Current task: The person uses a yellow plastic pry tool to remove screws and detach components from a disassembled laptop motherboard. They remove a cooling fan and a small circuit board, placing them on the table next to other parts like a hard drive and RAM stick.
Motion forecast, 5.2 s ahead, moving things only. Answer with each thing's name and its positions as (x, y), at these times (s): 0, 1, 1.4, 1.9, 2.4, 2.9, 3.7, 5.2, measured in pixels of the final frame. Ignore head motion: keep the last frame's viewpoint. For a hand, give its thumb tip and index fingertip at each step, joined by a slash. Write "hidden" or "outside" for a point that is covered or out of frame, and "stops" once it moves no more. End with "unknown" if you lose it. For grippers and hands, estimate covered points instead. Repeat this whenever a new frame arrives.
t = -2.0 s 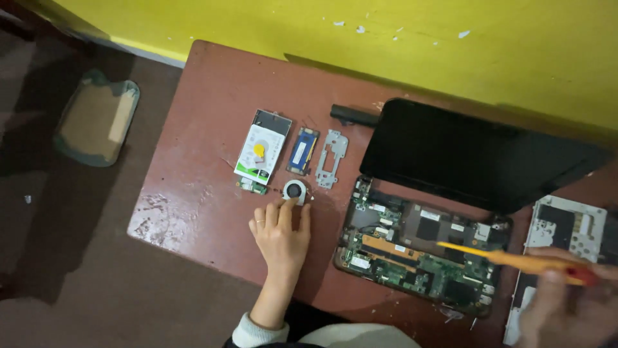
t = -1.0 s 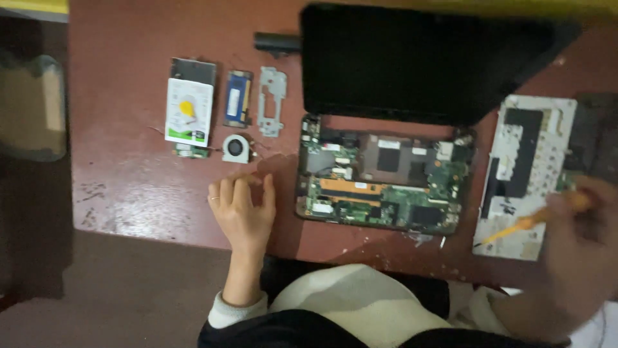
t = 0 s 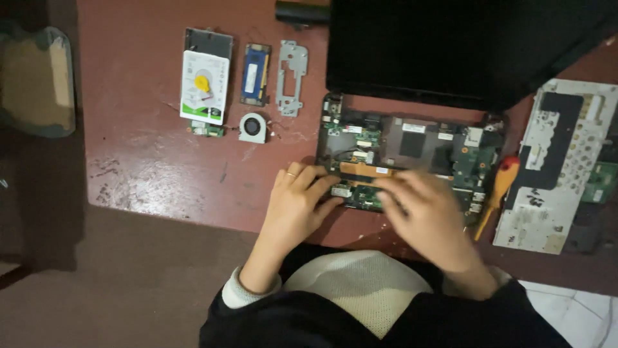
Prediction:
yellow screwdriver with red cap: (498, 191) (498, 191) (498, 191) (498, 191) (498, 191) (496, 192) (455, 221) (420, 210)
small wireless card with white label: (341, 191) (292, 147) (290, 144) (287, 141) (283, 138) (291, 142) stops
left hand: (337, 197)/(336, 181) (287, 154)/(280, 146) (299, 182)/(301, 155) (303, 177)/(297, 148) (300, 178)/(300, 151) (360, 196)/(354, 164) (390, 214)/(400, 191) (391, 214)/(397, 189)
right hand: (384, 193)/(381, 184) (349, 179)/(341, 177) (348, 182)/(344, 181) (346, 183)/(344, 180) (386, 184)/(381, 178) (495, 185)/(523, 165) (449, 222)/(485, 223) (415, 223)/(416, 219)

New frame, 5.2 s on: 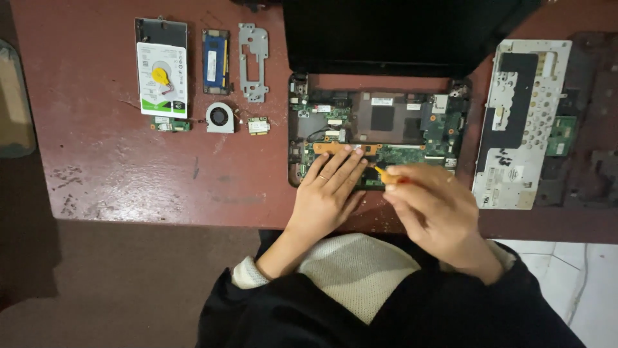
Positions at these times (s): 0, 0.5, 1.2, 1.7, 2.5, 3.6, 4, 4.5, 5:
yellow screwdriver with red cap: (389, 177) (401, 181) (399, 186) (414, 177) (412, 176) (414, 167) (416, 169) (433, 176) (435, 174)
left hand: (366, 188)/(368, 162) (366, 188)/(367, 161) (372, 183)/(399, 161) (403, 192)/(419, 163) (394, 178)/(412, 161) (398, 179)/(409, 154) (395, 189)/(396, 152) (371, 170)/(377, 160) (366, 165)/(364, 161)
right hand: (386, 191)/(386, 186) (395, 182)/(398, 184) (398, 204)/(391, 192) (415, 190)/(413, 165) (415, 185)/(418, 162) (426, 172)/(418, 147) (419, 175)/(415, 149) (429, 180)/(443, 171) (436, 179)/(457, 172)

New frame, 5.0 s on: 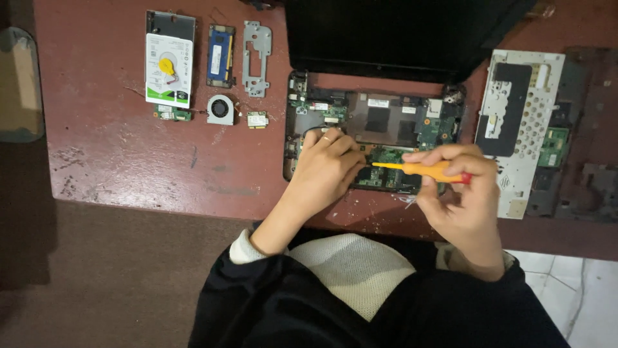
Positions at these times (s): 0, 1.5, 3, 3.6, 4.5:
yellow screwdriver with red cap: (423, 169) (397, 141) (364, 170) (339, 171) (350, 164)
left hand: (361, 163)/(359, 160) (245, 132)/(238, 123) (310, 163)/(306, 146) (307, 161)/(309, 142) (350, 182)/(354, 151)
right hand: (425, 178)/(445, 170) (401, 143)/(428, 130) (360, 174)/(373, 168) (345, 200)/(332, 174) (344, 180)/(346, 150)

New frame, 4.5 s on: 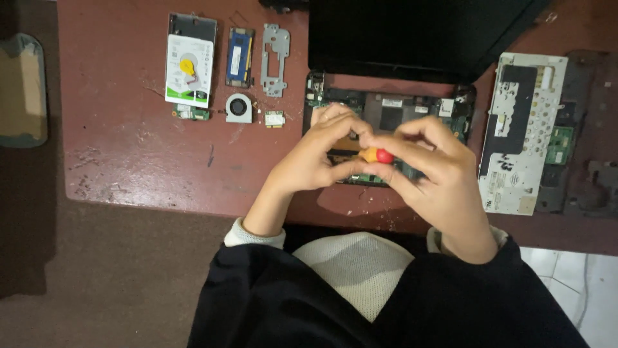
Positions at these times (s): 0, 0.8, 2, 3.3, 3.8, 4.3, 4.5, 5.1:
yellow screwdriver with red cap: (373, 155) (365, 152) (386, 153) (383, 130) (396, 128) (401, 126) stops
left hand: (371, 173)/(375, 143) (369, 180)/(376, 152) (345, 166)/(350, 143) (259, 129)/(257, 129) (264, 132)/(258, 130) (263, 130)/(259, 136) (256, 131)/(255, 132) (255, 130)/(256, 129)
right hand: (368, 169)/(372, 139) (369, 160)/(367, 141) (402, 166)/(399, 155) (397, 144)/(403, 126) (411, 143)/(418, 124) (415, 136)/(426, 122) (412, 138)/(420, 119) (408, 136)/(430, 102)

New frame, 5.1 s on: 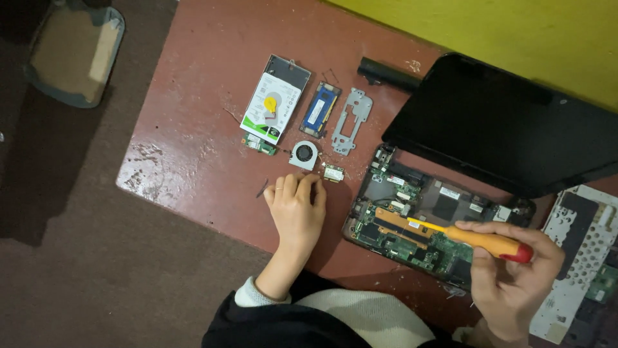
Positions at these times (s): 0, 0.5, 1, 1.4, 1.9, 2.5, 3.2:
yellow screwdriver with red cap: (471, 239) (479, 243) (451, 243) (442, 238) (435, 238) (436, 236) (433, 226)
left hand: (315, 179)/(316, 178) (317, 180)/(317, 176) (321, 187)/(320, 174) (318, 187)/(318, 176) (317, 188)/(318, 179) (320, 186)/(322, 178) (326, 188)/(330, 180)
right hand: (475, 247)/(510, 228) (485, 252)/(533, 242) (451, 254)/(469, 248) (439, 248)/(460, 244) (428, 244)/(450, 245) (429, 241)/(450, 242) (428, 230)/(434, 223)

